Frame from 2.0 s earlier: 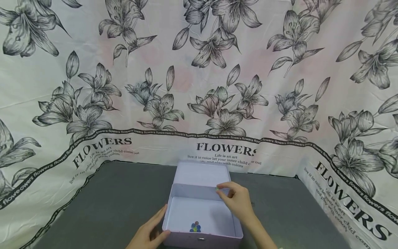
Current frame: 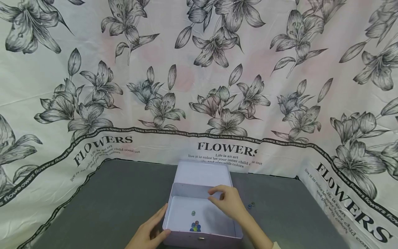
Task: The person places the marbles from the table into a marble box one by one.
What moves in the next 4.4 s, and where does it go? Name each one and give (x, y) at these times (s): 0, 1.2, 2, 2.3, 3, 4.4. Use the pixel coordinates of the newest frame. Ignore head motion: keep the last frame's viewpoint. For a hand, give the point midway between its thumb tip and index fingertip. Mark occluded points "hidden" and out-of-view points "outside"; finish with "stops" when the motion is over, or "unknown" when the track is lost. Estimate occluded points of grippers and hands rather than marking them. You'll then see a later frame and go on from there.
gray-green glass marble: (253, 204) (253, 204) (252, 204) (252, 203) (253, 189) (204, 185)
right hand: (212, 195) (256, 197) (253, 201) (254, 200) (253, 188) (205, 187)

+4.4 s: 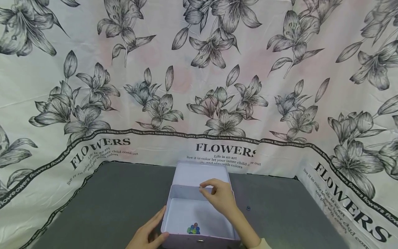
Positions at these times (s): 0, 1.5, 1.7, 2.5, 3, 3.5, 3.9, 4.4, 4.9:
gray-green glass marble: (201, 187) (195, 221) stops
blue glass marble: (248, 208) (248, 208) (248, 208) (248, 208) (248, 208) (248, 206) (249, 205) (256, 191) (237, 189)
right hand: (203, 188) (206, 203) (208, 199) (243, 187) (253, 199) (250, 205) (251, 205) (258, 190) (239, 188)

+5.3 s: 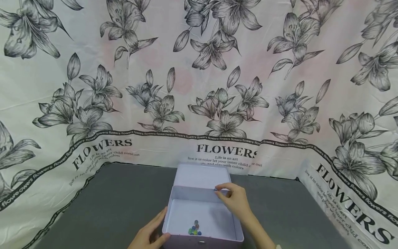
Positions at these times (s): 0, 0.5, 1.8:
blue glass marble: (216, 190) (201, 189) (202, 213)
right hand: (218, 191) (204, 190) (207, 203)

